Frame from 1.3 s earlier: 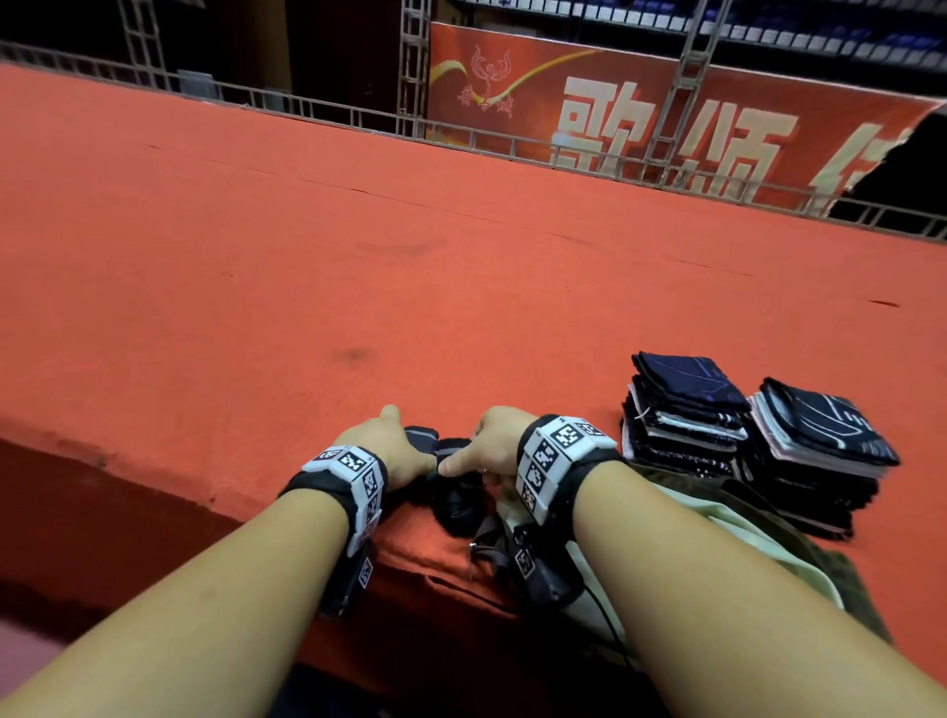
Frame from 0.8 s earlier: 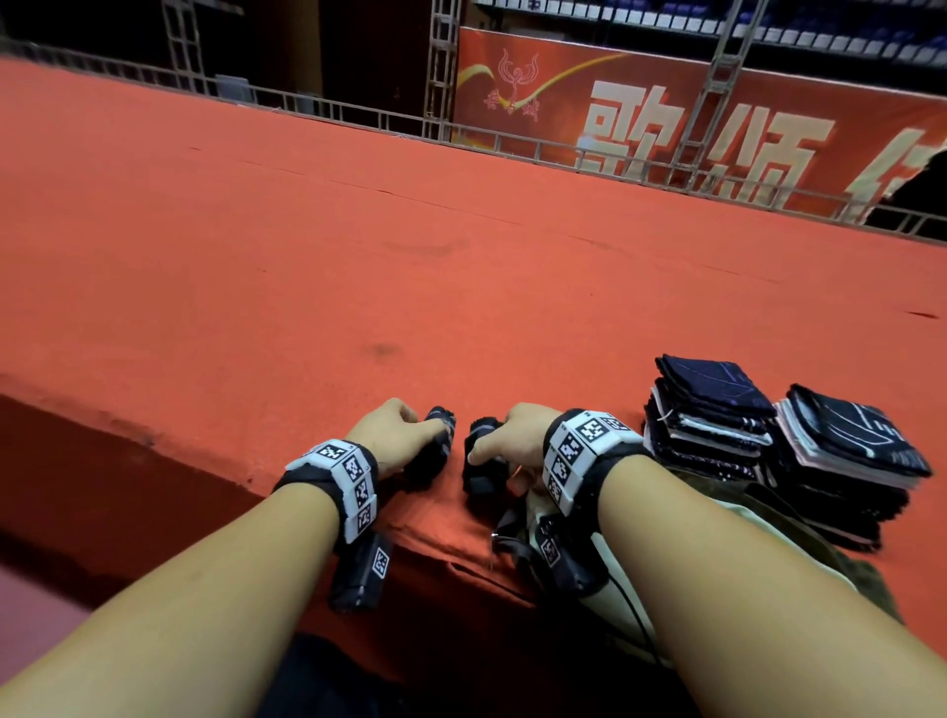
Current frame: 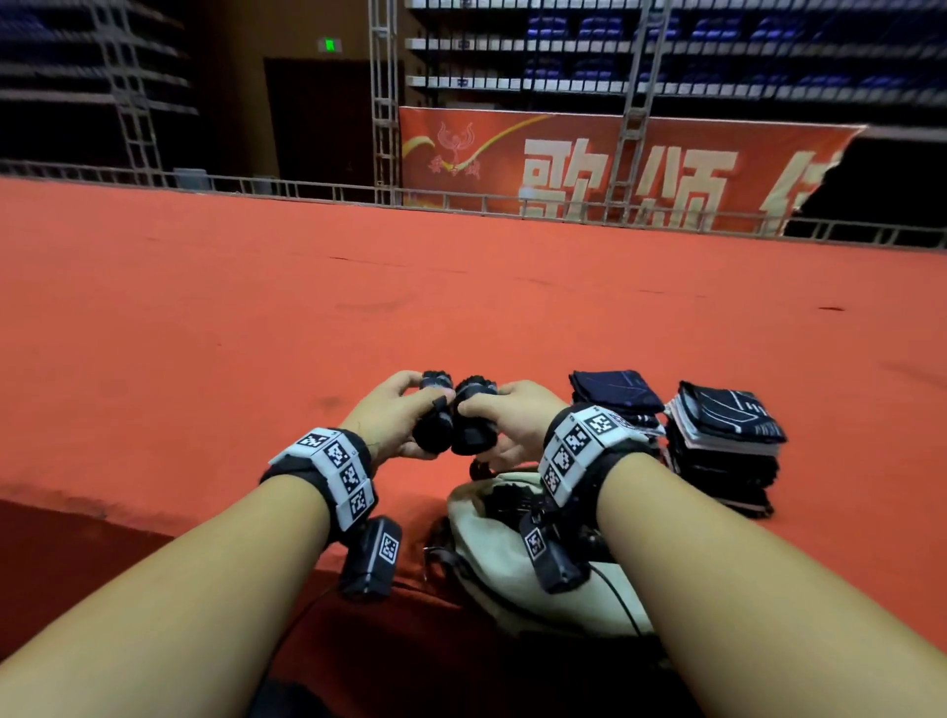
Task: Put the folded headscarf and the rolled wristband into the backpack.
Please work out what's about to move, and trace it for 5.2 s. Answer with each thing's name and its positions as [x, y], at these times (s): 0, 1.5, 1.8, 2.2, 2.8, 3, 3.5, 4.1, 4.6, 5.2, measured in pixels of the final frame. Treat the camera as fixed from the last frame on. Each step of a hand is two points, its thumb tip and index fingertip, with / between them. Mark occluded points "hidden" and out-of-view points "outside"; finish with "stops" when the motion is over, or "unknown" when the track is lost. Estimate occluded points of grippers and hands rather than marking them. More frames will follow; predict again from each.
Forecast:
rolled black wristband with grey stripes: [434, 412] [634, 494] [634, 495] [629, 496] [632, 494] [629, 497] [646, 497] [636, 501] [610, 496] hidden
rolled black wristband: [473, 415] [687, 510] [675, 516] [657, 529] [659, 542] [672, 545] [675, 544] [676, 539] [642, 531] [696, 481]
left hand: [451, 389]/[443, 387] [666, 468]/[626, 477] [668, 475]/[625, 479] [661, 473]/[624, 478] [661, 477]/[618, 480] [654, 478]/[614, 476] [672, 476]/[637, 479] [660, 477]/[625, 478] [644, 456]/[621, 466] [705, 415]/[684, 471]
right hand: [461, 409]/[471, 421] [683, 514]/[697, 519] [668, 525]/[693, 531] [646, 526]/[672, 526] [649, 531]/[665, 530] [659, 531]/[673, 531] [674, 530]/[671, 520] [672, 528]/[678, 512] [630, 537]/[633, 521] [678, 439]/[682, 469]

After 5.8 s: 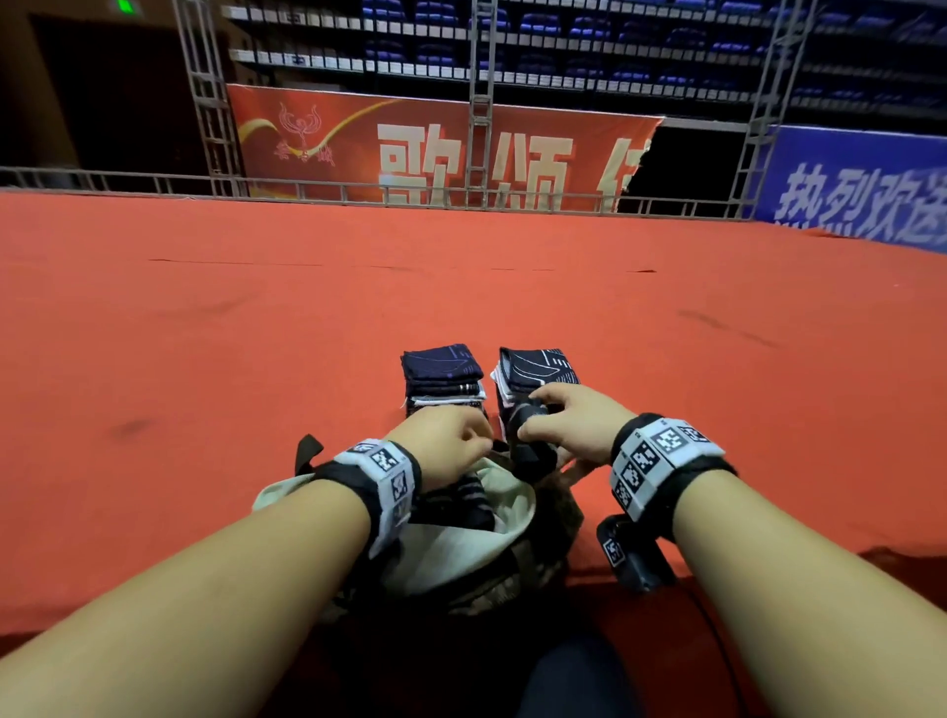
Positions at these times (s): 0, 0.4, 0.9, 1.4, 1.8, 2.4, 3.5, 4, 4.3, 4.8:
rolled black wristband: [530, 441] [513, 463] [500, 484] [495, 497] [492, 499] [501, 502] hidden hidden hidden hidden
olive backpack with pale lining: [451, 545] [437, 550] [422, 561] [417, 562] [418, 560] [422, 553] [396, 551] [425, 531] [422, 530] [419, 539]
left hand: [490, 441]/[491, 445] [474, 515]/[495, 508] [473, 524]/[485, 505] [468, 528]/[481, 502] [466, 528]/[483, 502] [480, 518]/[484, 488] [288, 439]/[300, 434] [284, 534]/[274, 530] [254, 476]/[257, 463] [297, 491]/[320, 489]
right hand: [520, 435]/[519, 407] [517, 465]/[504, 433] [502, 481]/[489, 443] [495, 496]/[488, 485] [485, 494]/[495, 472] [493, 495]/[488, 485] [441, 434]/[429, 441] [356, 526]/[322, 521] [343, 536]/[327, 535] [365, 508]/[344, 507]

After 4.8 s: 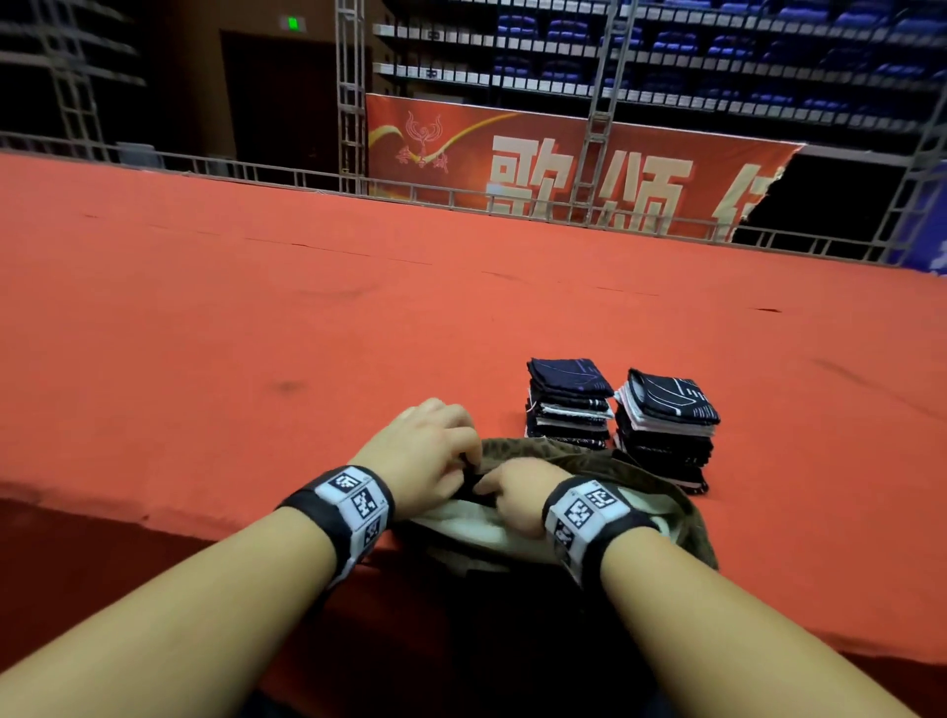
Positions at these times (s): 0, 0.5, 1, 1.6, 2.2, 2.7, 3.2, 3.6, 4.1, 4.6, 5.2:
bunch of folded headscarves, navy on top: [568, 383] [568, 383] [568, 383] [568, 383] [569, 380] [567, 389] [576, 388] [587, 377] [597, 330] [603, 300] [557, 349]
left hand: [456, 470]/[471, 473] [478, 510]/[462, 437] [474, 532]/[460, 445] [560, 357]/[552, 367] [566, 384]/[536, 391] [565, 400]/[538, 399] [568, 398]/[539, 371] [587, 383]/[563, 386] [590, 341]/[594, 334] [593, 308]/[593, 299] [493, 353]/[483, 379]
right hand: [500, 499]/[476, 494] [523, 525]/[532, 465] [526, 543]/[539, 467] [620, 369]/[625, 386] [593, 380]/[606, 379] [603, 380]/[600, 381] [624, 383]/[618, 377] [628, 370]/[619, 380] [645, 344]/[633, 374] [691, 277]/[602, 309] [570, 348]/[569, 348]

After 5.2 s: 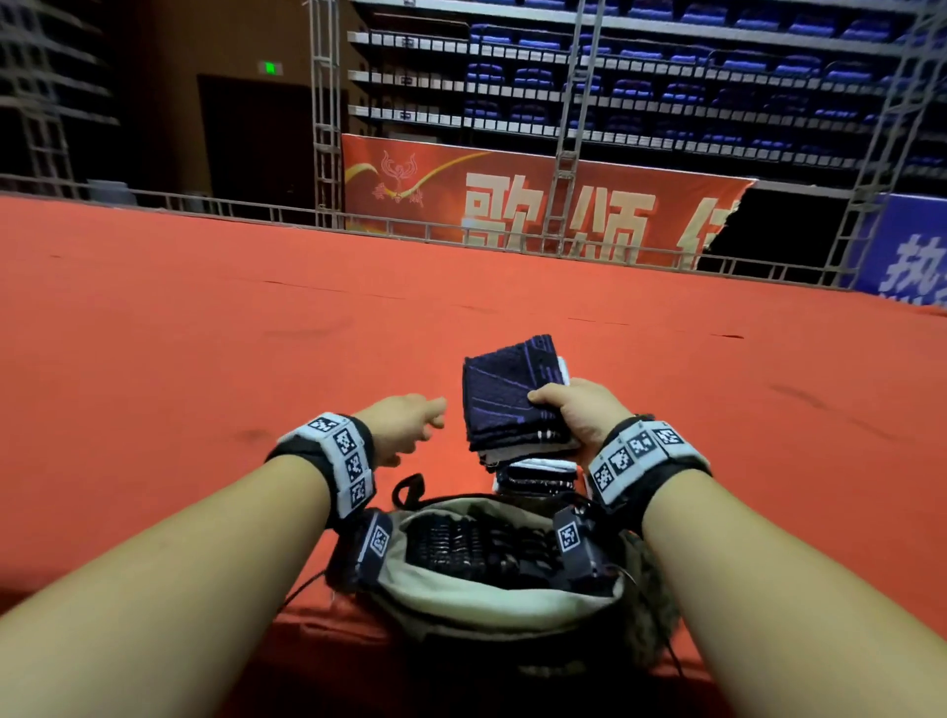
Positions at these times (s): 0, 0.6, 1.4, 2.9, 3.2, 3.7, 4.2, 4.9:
olive backpack with pale lining: [503, 592] [494, 600] [496, 601] [510, 564] [489, 600] [507, 592] [500, 587] [504, 584]
bunch of folded headscarves, navy on top: [515, 397] [454, 501] [441, 531] [425, 532] [448, 545] [471, 555] [476, 532] [465, 533]
left hand: [452, 402]/[444, 427] [383, 540]/[372, 543] [404, 496]/[397, 509] [393, 448]/[378, 474] [438, 479]/[447, 470] [452, 600]/[496, 524] [474, 550]/[491, 497] [532, 571]/[498, 494]
right hand: [527, 396]/[527, 395] [457, 499]/[475, 494] [462, 536]/[466, 515] [413, 542]/[413, 505] [468, 506]/[455, 506] [611, 516]/[601, 519] [553, 505]/[547, 505] [644, 505]/[637, 511]

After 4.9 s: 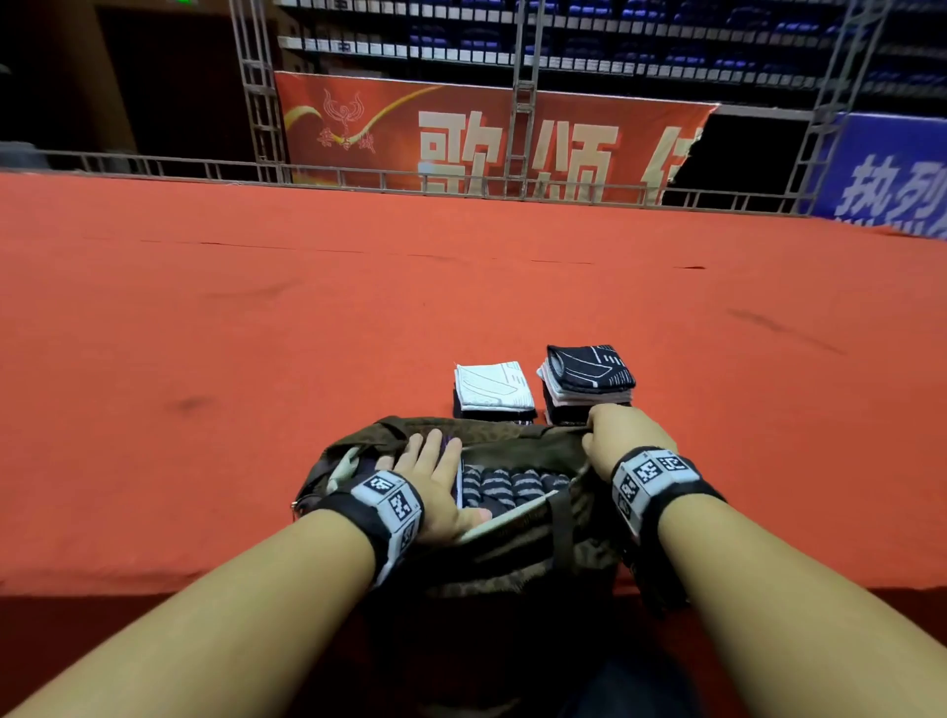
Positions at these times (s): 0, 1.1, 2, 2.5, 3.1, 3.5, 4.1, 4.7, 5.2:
bunch of folded headscarves, white on top: [493, 389] [493, 389] [476, 377] [473, 375] [491, 332] [523, 308] [506, 398] [480, 402] [518, 433]
left hand: [488, 511]/[453, 439] [483, 341]/[449, 360] [472, 366]/[458, 387] [469, 365]/[455, 381] [482, 311]/[472, 327] [510, 287]/[516, 314] [502, 402]/[474, 378] [469, 405]/[442, 379] [499, 435]/[505, 442]
right hand: [601, 435]/[595, 442] [495, 315]/[513, 353] [473, 354]/[497, 367] [475, 362]/[482, 375] [508, 331]/[504, 316] [550, 311]/[538, 298] [525, 399]/[518, 379] [554, 466]/[565, 463] [583, 409]/[581, 420]

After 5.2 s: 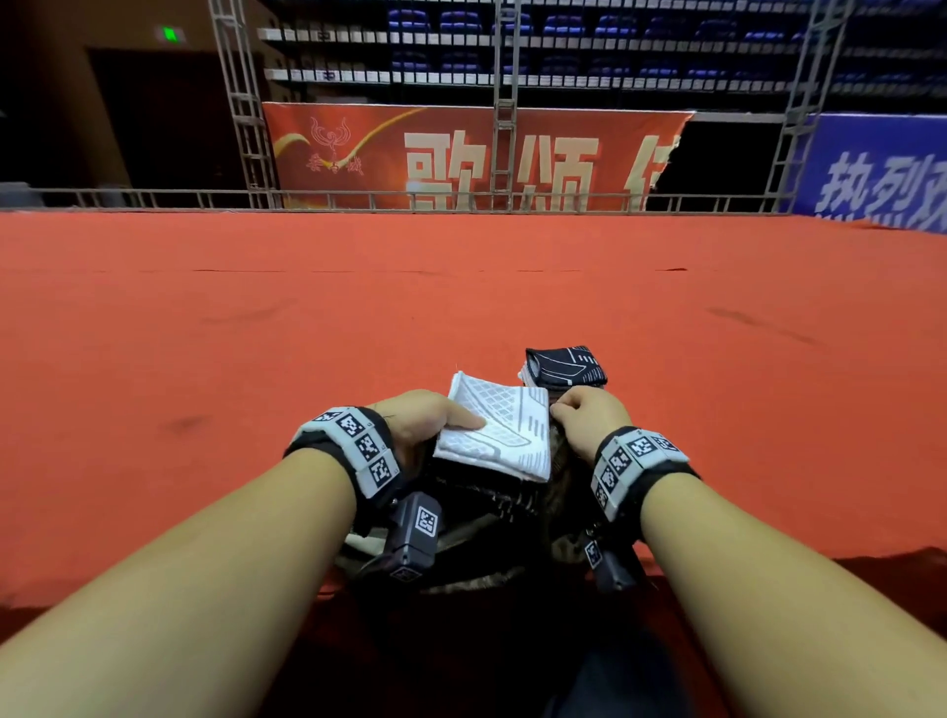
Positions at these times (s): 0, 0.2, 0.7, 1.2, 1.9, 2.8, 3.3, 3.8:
bunch of folded headscarves, white on top: [494, 429] [507, 423] [507, 432] [505, 434] [506, 450] [489, 464] stops
left hand: [476, 433]/[484, 440] [487, 431]/[500, 436] [488, 439]/[500, 432] [500, 436]/[480, 436] [515, 470]/[517, 431] [428, 437]/[441, 418] [444, 469]/[446, 439] [453, 479]/[448, 441]
right hand: [558, 405]/[556, 416] [559, 396]/[557, 410] [572, 470]/[576, 458] [579, 468]/[590, 471] [557, 435]/[569, 452] [507, 399]/[517, 367] [467, 458]/[480, 425] [468, 457]/[481, 426]

